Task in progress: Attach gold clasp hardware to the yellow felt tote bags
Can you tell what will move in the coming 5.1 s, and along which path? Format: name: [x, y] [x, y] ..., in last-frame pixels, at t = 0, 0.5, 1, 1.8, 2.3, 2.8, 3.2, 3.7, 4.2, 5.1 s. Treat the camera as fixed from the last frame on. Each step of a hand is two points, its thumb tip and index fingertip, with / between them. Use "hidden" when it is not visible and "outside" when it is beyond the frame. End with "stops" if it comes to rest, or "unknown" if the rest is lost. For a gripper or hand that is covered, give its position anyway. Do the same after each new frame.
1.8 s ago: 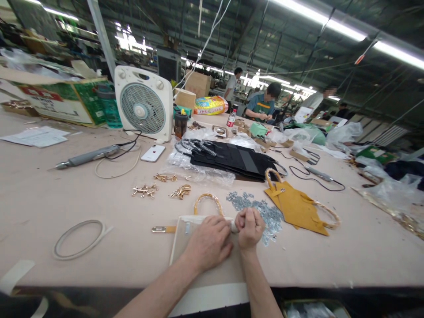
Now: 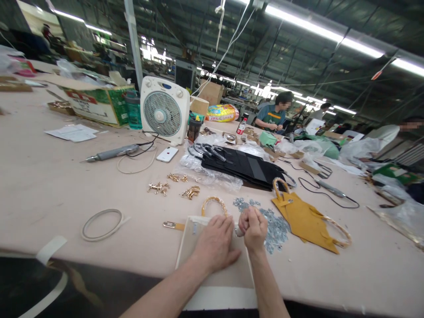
grey cylindrical mallet tool: [239, 230] [241, 232] [242, 231] [222, 230] [221, 233] [217, 224] [224, 227] [219, 225] [217, 225] [212, 233]
left hand: [241, 252]/[237, 225] [234, 249]/[236, 221] [217, 233]/[221, 230] [216, 234]/[219, 232] [216, 231]/[219, 231] [215, 230]/[219, 229] [215, 233]/[219, 225] [216, 232]/[220, 226] [219, 241]/[220, 225] [218, 240]/[219, 229]
right hand: [251, 208]/[248, 222] [259, 216]/[252, 227] [258, 217]/[251, 225] [243, 216]/[235, 227] [240, 224]/[231, 232] [225, 208]/[219, 219] [241, 203]/[234, 212] [229, 198]/[225, 211] [230, 203]/[227, 219] [226, 215]/[223, 230]

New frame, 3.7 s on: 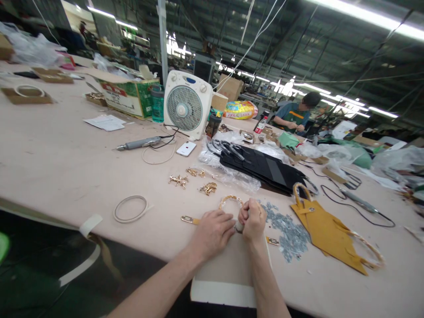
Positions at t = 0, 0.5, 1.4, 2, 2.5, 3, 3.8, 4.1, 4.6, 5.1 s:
grey cylindrical mallet tool: [240, 224] [240, 225] [235, 232] [237, 228] [233, 225] [234, 226] [234, 232] [235, 232] [212, 232] [210, 226]
left hand: [236, 231]/[239, 226] [238, 241]/[239, 225] [237, 239]/[239, 229] [238, 244]/[238, 224] [237, 244]/[238, 226] [238, 242]/[237, 229] [215, 231]/[221, 214] [210, 226]/[217, 220] [211, 226]/[217, 227] [213, 235]/[216, 226]
right hand: [252, 199]/[247, 211] [255, 204]/[251, 220] [251, 216]/[246, 230] [252, 202]/[247, 216] [240, 201]/[237, 217] [245, 208]/[243, 224] [247, 220]/[239, 230] [251, 206]/[244, 216] [227, 211]/[220, 224] [223, 204]/[218, 217]

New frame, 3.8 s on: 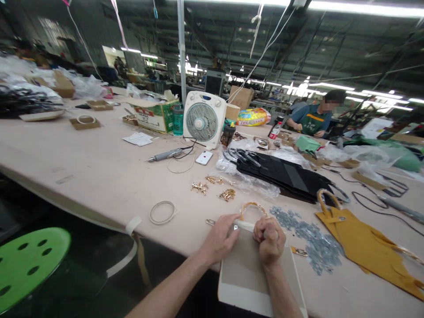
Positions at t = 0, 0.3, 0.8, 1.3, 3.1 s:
grey cylindrical mallet tool: [257, 235] [258, 235] [236, 233] [233, 229] [256, 227]
left hand: [238, 235]/[242, 218] [232, 230]/[239, 224] [234, 229]/[240, 231] [237, 239]/[238, 229] [239, 238]/[235, 221]
right hand: [269, 224]/[262, 233] [272, 211]/[266, 220] [249, 215]/[243, 227] [244, 208]/[240, 221] [259, 214]/[254, 228]

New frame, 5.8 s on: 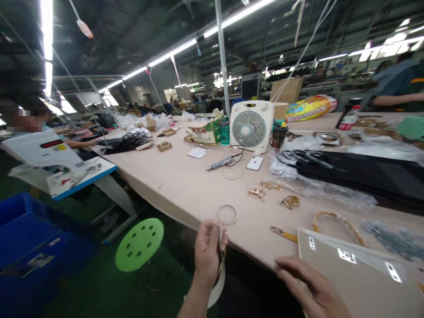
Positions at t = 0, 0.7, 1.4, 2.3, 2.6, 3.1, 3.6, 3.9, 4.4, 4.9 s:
strip of cream masking tape: [221, 252] [243, 278] [297, 273] [288, 284] [292, 275] [318, 287] [313, 285] [310, 284] [307, 275] [308, 273]
left hand: [217, 227]/[216, 227] [248, 229]/[245, 214] [291, 269]/[311, 238] [307, 271]/[304, 280] [303, 266]/[300, 278] [326, 286]/[333, 297] unknown
right hand: [274, 282]/[267, 264] [245, 300]/[242, 285] [306, 270]/[301, 272] outside outside [407, 264]/[407, 271] [402, 261]/[408, 272] [407, 261]/[423, 279] [398, 262]/[403, 273] [384, 261]/[376, 250]

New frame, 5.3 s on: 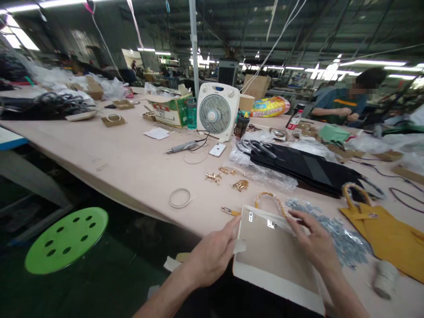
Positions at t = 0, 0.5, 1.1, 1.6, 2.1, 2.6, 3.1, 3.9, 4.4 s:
strip of cream masking tape: [237, 247] [234, 259] [243, 257] [235, 252] [235, 252] [234, 245] [228, 238] [230, 249] [223, 243]
left hand: [236, 242]/[242, 215] [235, 251]/[245, 221] [246, 253]/[246, 266] [240, 241]/[238, 255] [239, 243]/[238, 256] [237, 237]/[237, 251] [230, 237]/[233, 222] [233, 245]/[239, 248] [228, 236]/[228, 246]
right hand: [289, 220]/[288, 214] [242, 248]/[235, 242] [253, 253]/[249, 257] [286, 223]/[283, 224] [276, 217]/[273, 221] [273, 216]/[270, 209] [279, 213]/[277, 206] [240, 246]/[234, 250] [246, 257]/[241, 259]

